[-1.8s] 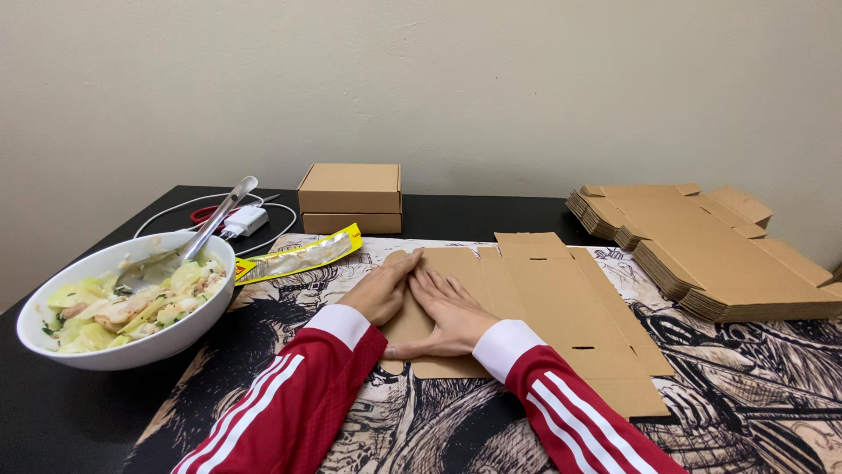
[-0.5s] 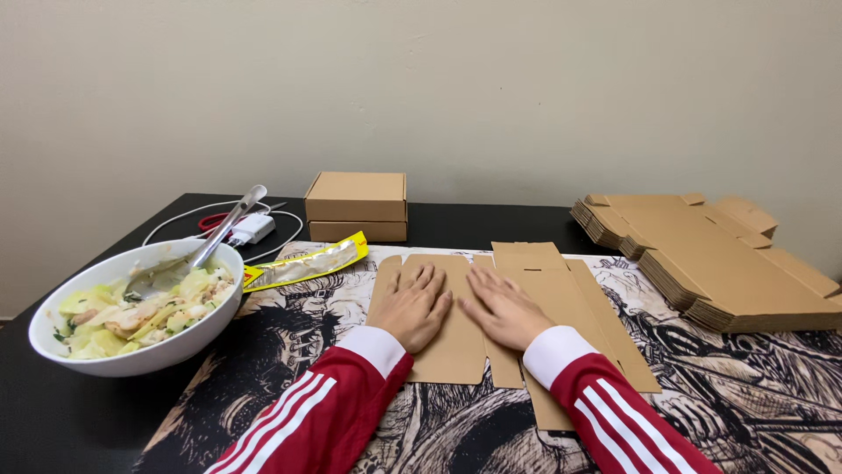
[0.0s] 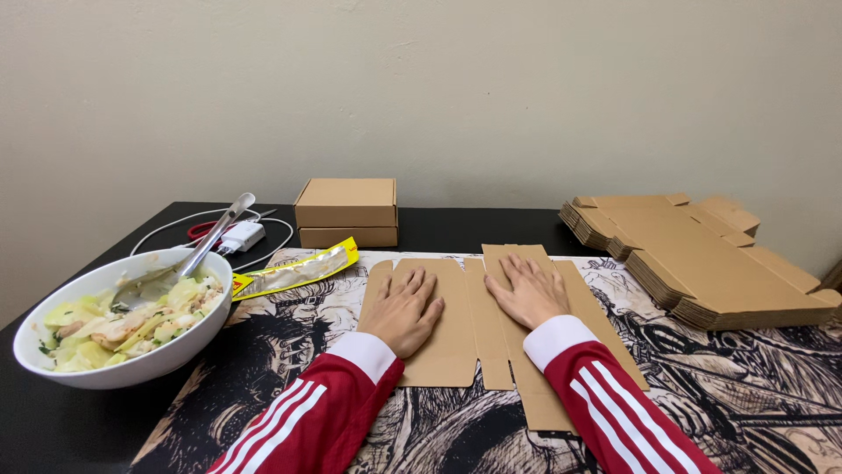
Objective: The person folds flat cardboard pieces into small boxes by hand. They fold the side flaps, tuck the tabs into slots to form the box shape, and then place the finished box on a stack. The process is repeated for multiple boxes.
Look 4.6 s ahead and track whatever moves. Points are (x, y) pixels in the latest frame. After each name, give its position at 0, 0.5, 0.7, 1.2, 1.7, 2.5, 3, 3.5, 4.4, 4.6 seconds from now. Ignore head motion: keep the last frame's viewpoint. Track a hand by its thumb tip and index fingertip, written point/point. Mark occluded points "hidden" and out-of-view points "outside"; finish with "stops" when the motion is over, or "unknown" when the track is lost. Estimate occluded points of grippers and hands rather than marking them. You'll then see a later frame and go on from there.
flat die-cut cardboard box blank: (491, 316) (492, 316) (489, 318) (490, 319) (488, 319) (489, 318) (486, 317) (488, 316) (524, 286) (517, 261)
left hand: (442, 299)/(434, 277) (447, 300)/(435, 275) (465, 315)/(435, 277) (484, 336)/(433, 273) (520, 371)/(502, 310) (526, 374)/(504, 312) (488, 329)/(461, 292) (424, 294)/(390, 271) (376, 228)/(385, 231) (337, 202)/(362, 190)
right hand: (486, 274)/(503, 260) (522, 270)/(541, 256) (542, 290)/(548, 270) (607, 366)/(579, 295) (601, 359)/(577, 293) (559, 401)/(549, 301) (567, 325)/(595, 294) (579, 312)/(586, 295) (646, 273)/(606, 255) (682, 259)/(631, 253)

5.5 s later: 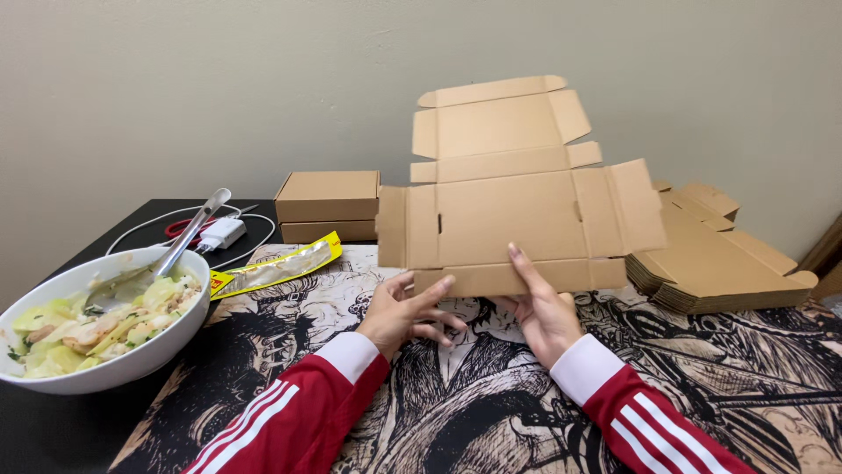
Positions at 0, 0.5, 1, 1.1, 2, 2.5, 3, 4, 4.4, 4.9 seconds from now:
flat die-cut cardboard box blank: (503, 175) (452, 154) (458, 155) (460, 151) (461, 149) (469, 151) (463, 152) (464, 156) (458, 156) (465, 160)
left hand: (454, 280)/(441, 278) (423, 261)/(411, 256) (421, 257)/(412, 257) (420, 256)/(411, 256) (405, 251)/(400, 248) (411, 255)/(404, 251) (409, 257)/(401, 255) (415, 265)/(397, 250) stops
right hand: (506, 254)/(517, 261) (534, 239)/(537, 238) (519, 247)/(520, 250) (523, 245)/(524, 249) (521, 250)/(525, 249) (523, 254)/(526, 252) (520, 254)/(521, 257) (530, 248)/(532, 257) stops

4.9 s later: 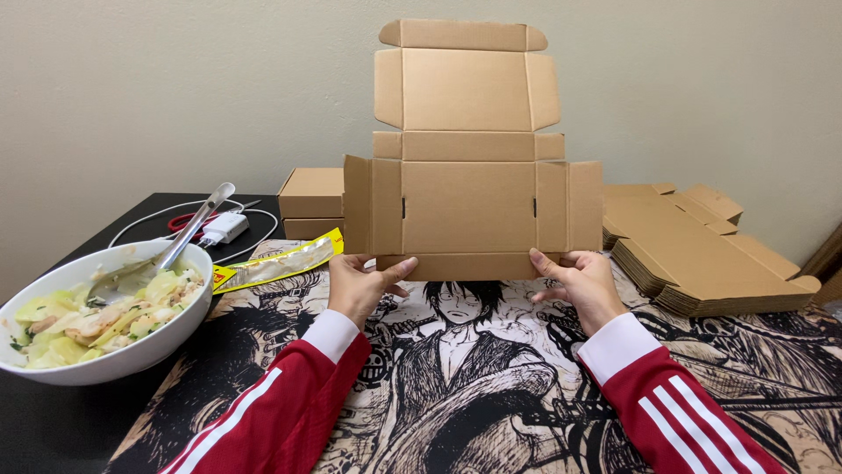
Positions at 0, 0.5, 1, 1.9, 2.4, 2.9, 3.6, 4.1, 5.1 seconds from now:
flat die-cut cardboard box blank: (468, 157) (462, 151) (467, 153) (458, 137) (460, 135) (456, 137) (459, 149) (467, 157) (470, 174)
left hand: (413, 266)/(396, 249) (406, 260)/(391, 245) (412, 262)/(393, 242) (405, 251)/(392, 242) (419, 268)/(410, 246) (421, 261)/(401, 232) (430, 265)/(408, 239) (429, 264)/(415, 251) (420, 255)/(412, 258)
right hand: (528, 251)/(531, 258) (521, 254)/(523, 252) (530, 252)/(535, 253) (524, 251)/(524, 254) (540, 241)/(538, 242) (538, 243)/(536, 245) (544, 232)/(543, 237) (548, 235)/(546, 237) (539, 244)/(541, 238)

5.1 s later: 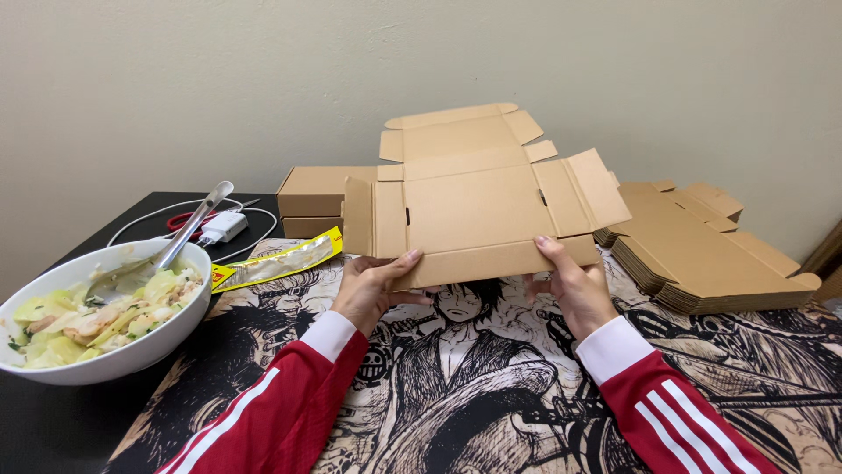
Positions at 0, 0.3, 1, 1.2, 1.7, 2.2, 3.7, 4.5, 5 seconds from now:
flat die-cut cardboard box blank: (468, 171) (473, 163) (484, 154) (491, 153) (489, 160) (484, 157) (428, 192) (417, 191) (411, 190)
left hand: (418, 253)/(410, 256) (422, 254)/(408, 243) (435, 256)/(416, 256) (436, 261)/(427, 260) (435, 258)/(426, 261) (446, 272)/(435, 268) (440, 261)/(411, 269) (432, 259)/(404, 260) (426, 258)/(404, 264)
right hand: (537, 241)/(540, 235) (523, 251)/(527, 241) (515, 261)/(519, 248) (525, 248)/(532, 233) (505, 268)/(512, 252) (499, 272)/(506, 260) (516, 241)/(514, 246) (497, 262)/(498, 262) (496, 264)/(500, 263)

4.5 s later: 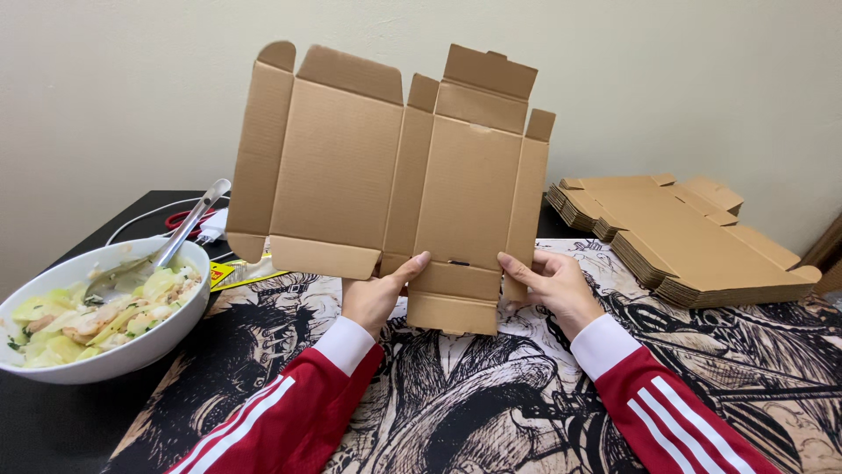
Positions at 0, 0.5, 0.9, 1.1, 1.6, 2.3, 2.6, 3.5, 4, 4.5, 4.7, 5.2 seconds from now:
flat die-cut cardboard box blank: (416, 188) (410, 187) (399, 187) (396, 185) (391, 188) (404, 201) (410, 194) (409, 192) (400, 178) (472, 165) (477, 159) (484, 162)
left hand: (431, 256)/(404, 257) (425, 255)/(403, 261) (418, 258)/(398, 259) (422, 254)/(400, 254) (416, 255)/(395, 258) (437, 273)/(403, 266) (445, 271)/(413, 263) (457, 259)/(413, 261) (417, 238)/(412, 233) (418, 243)/(412, 238) (417, 245)/(410, 238) (414, 250)/(402, 246)
right hand: (497, 258)/(498, 258) (496, 261)/(499, 259) (506, 254)/(510, 256) (506, 253)/(508, 255) (509, 253)/(510, 249) (495, 261)/(495, 266) (485, 270)/(487, 268) (482, 291)/(484, 275) (501, 268)/(497, 263) (587, 217)/(579, 217) (570, 225)/(578, 230) (566, 224)/(582, 223)

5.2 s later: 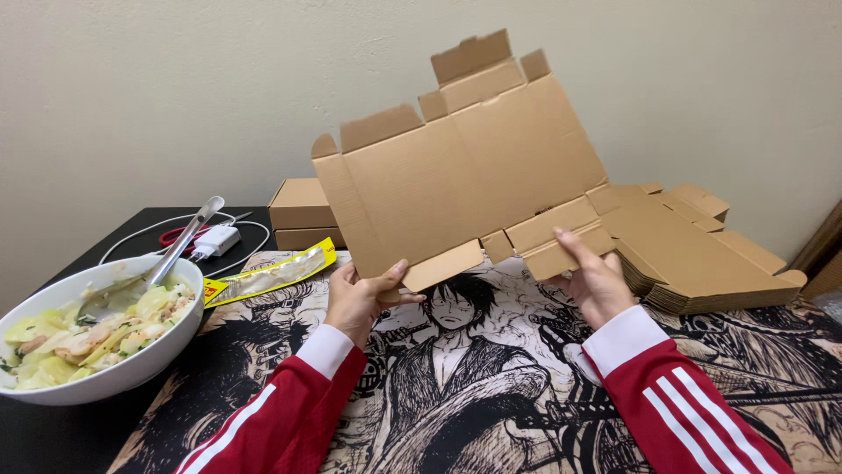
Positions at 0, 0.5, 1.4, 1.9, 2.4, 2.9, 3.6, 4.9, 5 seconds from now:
flat die-cut cardboard box blank: (474, 174) (474, 182) (469, 180) (469, 178) (476, 188) (494, 194) (495, 238) (491, 219) (491, 219)
left hand: (407, 261)/(396, 257) (442, 296)/(428, 282) (438, 291)/(423, 280) (440, 289)/(424, 276) (451, 295)/(436, 285) (455, 302)/(441, 286) (455, 304)/(449, 320) (459, 319)/(451, 317) (459, 319)/(452, 317)
right hand: (555, 232)/(571, 231) (558, 228)/(565, 233) (533, 239)/(535, 254) (534, 233)/(536, 250) (520, 243)/(525, 240) (528, 242)/(526, 249) (519, 255)/(518, 270) (520, 254)/(516, 253) (520, 254)/(515, 253)

